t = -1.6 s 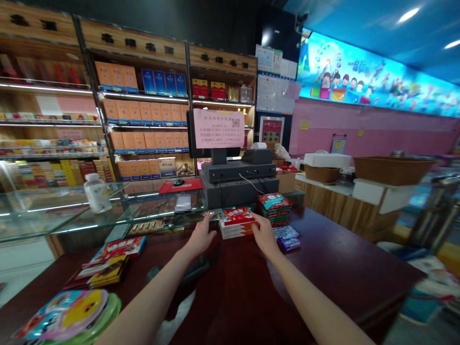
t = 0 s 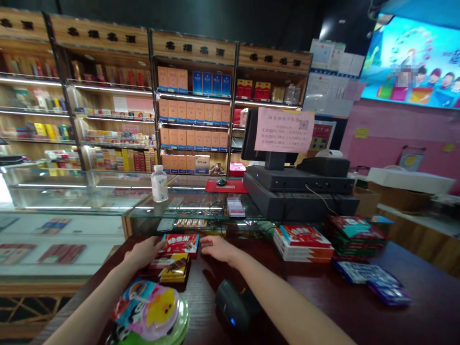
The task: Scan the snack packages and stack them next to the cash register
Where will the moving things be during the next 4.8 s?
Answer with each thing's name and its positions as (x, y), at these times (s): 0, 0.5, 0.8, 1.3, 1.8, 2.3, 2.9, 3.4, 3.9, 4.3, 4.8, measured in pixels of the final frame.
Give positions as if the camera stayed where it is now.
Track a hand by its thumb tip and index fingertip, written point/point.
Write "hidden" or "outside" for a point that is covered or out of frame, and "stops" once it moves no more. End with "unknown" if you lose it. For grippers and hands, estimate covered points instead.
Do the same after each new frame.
red snack box with blue ends: (179, 242) (181, 243) (189, 241) (217, 238) (240, 236) (242, 235) (245, 237) (248, 246) (250, 252) (246, 256) (237, 250)
right hand: (201, 253)/(193, 245) (195, 254)/(190, 241) (206, 251)/(201, 239) (244, 257)/(234, 237) (269, 257)/(266, 232) (273, 256)/(276, 232) (279, 255)/(272, 242) (283, 251)/(274, 244) (284, 245)/(275, 245) (278, 249)/(268, 247) (273, 253)/(268, 235)

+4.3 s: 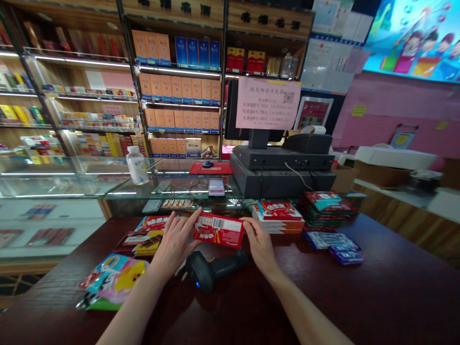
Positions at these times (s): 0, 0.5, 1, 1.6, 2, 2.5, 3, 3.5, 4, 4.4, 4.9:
red snack box with blue ends: (218, 231) (211, 226) (198, 216) (192, 215) (192, 215) (192, 215) (192, 215) (192, 213) (197, 213) (211, 222) (222, 216)
black handheld barcode scanner: (212, 268) (212, 268) (212, 268) (210, 268) (220, 241) (220, 241) (220, 242) (208, 273) (215, 276) stops
left hand: (199, 237)/(200, 208) (192, 235)/(193, 210) (182, 229)/(177, 206) (177, 228)/(172, 206) (177, 228)/(174, 205) (176, 228)/(173, 206) (176, 227)/(174, 205) (177, 227)/(173, 204) (181, 226)/(176, 202) (191, 230)/(194, 206) (204, 222)/(209, 196)
right hand: (246, 223)/(239, 221) (242, 227)/(240, 211) (227, 290)/(212, 258) (218, 283)/(211, 256) (225, 256)/(222, 232) (225, 258)/(222, 235) (225, 258)/(222, 237) (219, 290)/(210, 258) (222, 268)/(217, 245) (237, 235)/(235, 214) (241, 225)/(240, 211)

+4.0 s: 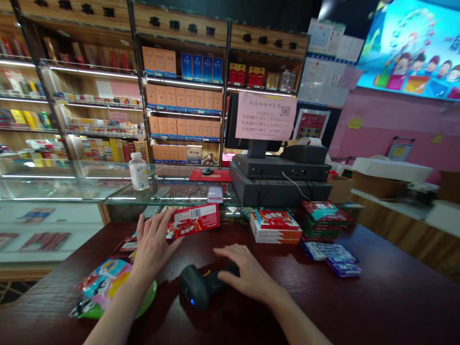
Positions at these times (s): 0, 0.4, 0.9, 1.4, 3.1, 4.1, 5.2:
red snack box with blue ends: (195, 219) (208, 229) (218, 223) (258, 207) (279, 219) stops
left hand: (179, 232)/(175, 209) (189, 237)/(192, 213) (201, 229)/(207, 203) (250, 215)/(246, 187) (265, 235)/(265, 217) (264, 238)/(263, 218) (253, 235)/(253, 214)
right hand: (218, 277)/(213, 253) (234, 243)/(232, 222) (238, 233)/(237, 219) (281, 216)/(281, 204) (301, 234)/(296, 220) stops

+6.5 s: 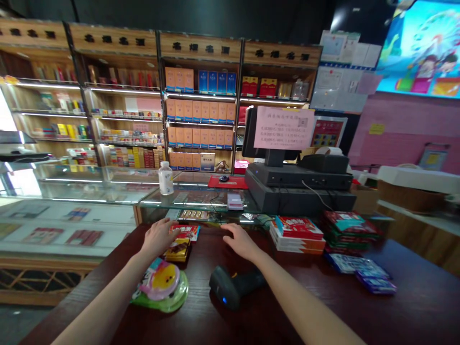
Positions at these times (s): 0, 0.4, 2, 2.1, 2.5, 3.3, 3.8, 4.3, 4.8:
red snack box with blue ends: (185, 232) (185, 232) (200, 225) (206, 224) (227, 223) (237, 228) (238, 234) (243, 236) (239, 238)
left hand: (178, 229)/(177, 223) (169, 225)/(169, 230) unknown
right hand: (226, 237)/(220, 227) (206, 243)/(200, 232) (218, 240)/(213, 221) (224, 240)/(220, 221) (248, 241)/(243, 222) (261, 243)/(257, 230) (263, 241)/(258, 235) (267, 233)/(262, 228) (264, 233)/(259, 228)

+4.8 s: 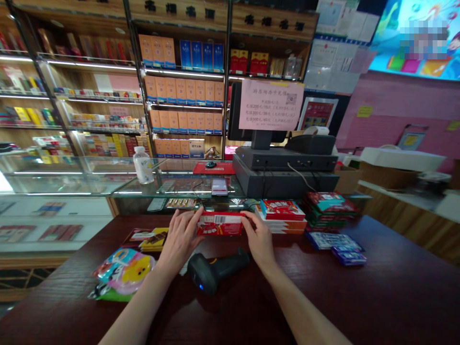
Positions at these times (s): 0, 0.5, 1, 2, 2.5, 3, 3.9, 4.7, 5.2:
red snack box with blue ends: (220, 224) (218, 226) (210, 221) (193, 214) (194, 214) (194, 215) (200, 214) (209, 223) (212, 216)
black handheld barcode scanner: (214, 270) (214, 270) (214, 270) (216, 245) (218, 238) (218, 239) (210, 266) stops
left hand: (201, 233)/(202, 208) (198, 235)/(201, 209) (193, 232)/(193, 208) (177, 228)/(176, 205) (176, 227)/(179, 204) (176, 227)/(179, 204) (182, 226)/(182, 203) (189, 231)/(194, 206) (195, 225)/(189, 204)
right hand: (244, 218)/(240, 213) (242, 222)/(238, 211) (239, 228)/(234, 212) (224, 262)/(219, 236) (225, 255)/(221, 232) (225, 255)/(221, 234) (221, 256)/(216, 235) (230, 238)/(229, 214) (232, 236)/(232, 211)

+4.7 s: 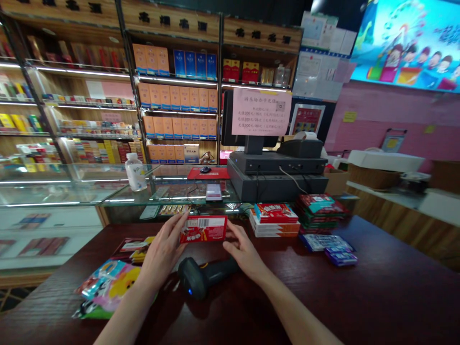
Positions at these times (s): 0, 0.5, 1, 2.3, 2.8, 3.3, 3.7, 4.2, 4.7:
red snack box with blue ends: (203, 229) (206, 222) (210, 218) (281, 210) stops
right hand: (224, 244)/(223, 219) (226, 242)/(226, 216) (229, 234)/(230, 214) (300, 220)/(299, 207) (299, 222)/(297, 206) (298, 223)/(296, 207) (297, 225)/(294, 209) (295, 226)/(294, 209) (297, 227)/(299, 209)

